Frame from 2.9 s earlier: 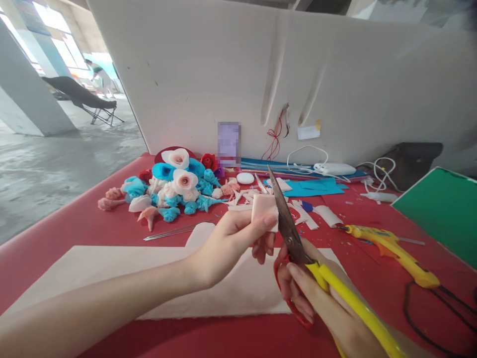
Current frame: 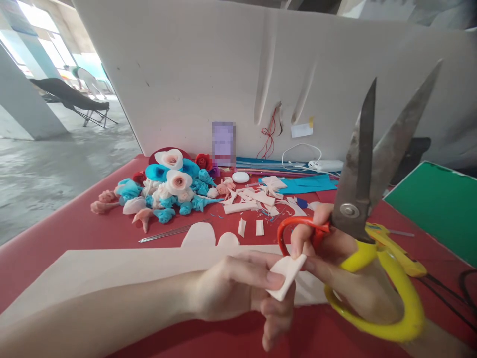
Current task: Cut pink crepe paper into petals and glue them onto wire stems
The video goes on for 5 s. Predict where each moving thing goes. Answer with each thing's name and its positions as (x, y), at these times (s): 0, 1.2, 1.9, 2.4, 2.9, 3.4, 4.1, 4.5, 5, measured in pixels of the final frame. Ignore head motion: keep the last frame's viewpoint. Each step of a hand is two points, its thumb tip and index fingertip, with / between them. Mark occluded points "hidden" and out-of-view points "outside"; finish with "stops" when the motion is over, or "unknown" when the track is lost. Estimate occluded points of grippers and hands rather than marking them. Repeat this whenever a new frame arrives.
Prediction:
scissors with red and yellow handles: (356, 227) (320, 219) (332, 206) (308, 230) (288, 249) (287, 248) (289, 253) (291, 252) (292, 250)
folded pink crepe paper petal: (286, 275) (275, 248) (278, 256) (247, 204) (248, 208) (249, 209) (255, 211) (256, 207) (256, 202)
left hand: (286, 288)/(279, 296) (284, 257)/(272, 288) (286, 266)/(263, 297) (259, 206)/(246, 245) (260, 212)/(249, 247) (262, 216)/(251, 252) (269, 217)/(259, 254) (266, 214)/(260, 253) (260, 210)/(262, 237)
right hand: (298, 248)/(310, 231) (284, 245)/(285, 252) (297, 221)/(299, 222) unknown

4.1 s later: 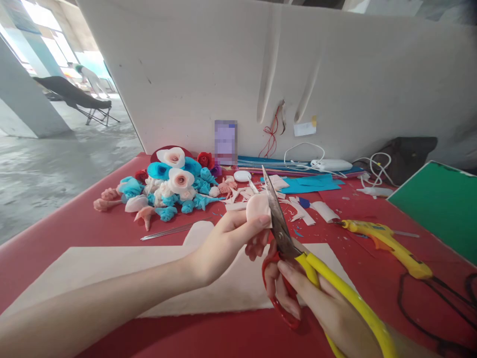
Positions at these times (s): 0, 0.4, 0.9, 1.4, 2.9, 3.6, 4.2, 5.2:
scissors with red and yellow handles: (293, 254) (296, 253) (296, 250) (299, 253) (295, 249) (291, 249) (291, 251) (303, 233)
folded pink crepe paper petal: (259, 210) (260, 206) (260, 202) (259, 199) (257, 201) (254, 200) (252, 201) (252, 206)
left hand: (273, 216)/(263, 253) (270, 213)/(263, 253) (263, 209)/(266, 237) (261, 207)/(257, 235) (256, 206)/(244, 227) (250, 203)/(236, 221) (248, 204)/(229, 215) (249, 209)/(234, 224)
right hand: (279, 256)/(269, 264) (278, 257)/(269, 264) (280, 253)/(269, 261) (280, 251)/(267, 264) (278, 250)/(271, 269) (273, 255)/(268, 266) (273, 266)/(271, 257) (287, 234)/(305, 282)

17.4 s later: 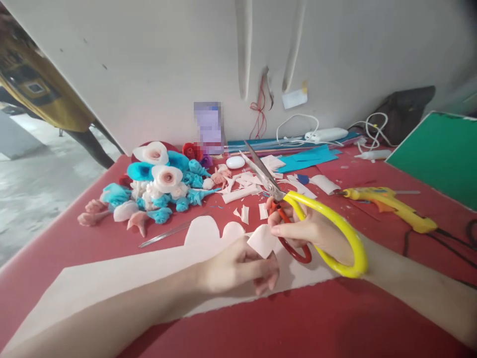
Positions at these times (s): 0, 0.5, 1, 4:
scissors with red and yellow handles: (282, 197) (296, 199) (299, 200) hidden
folded pink crepe paper petal: (262, 240) (258, 239) (263, 232) (245, 204)
left hand: (280, 267)/(273, 289) (257, 228)/(270, 261) (264, 231)/(261, 242) (247, 206)/(254, 231)

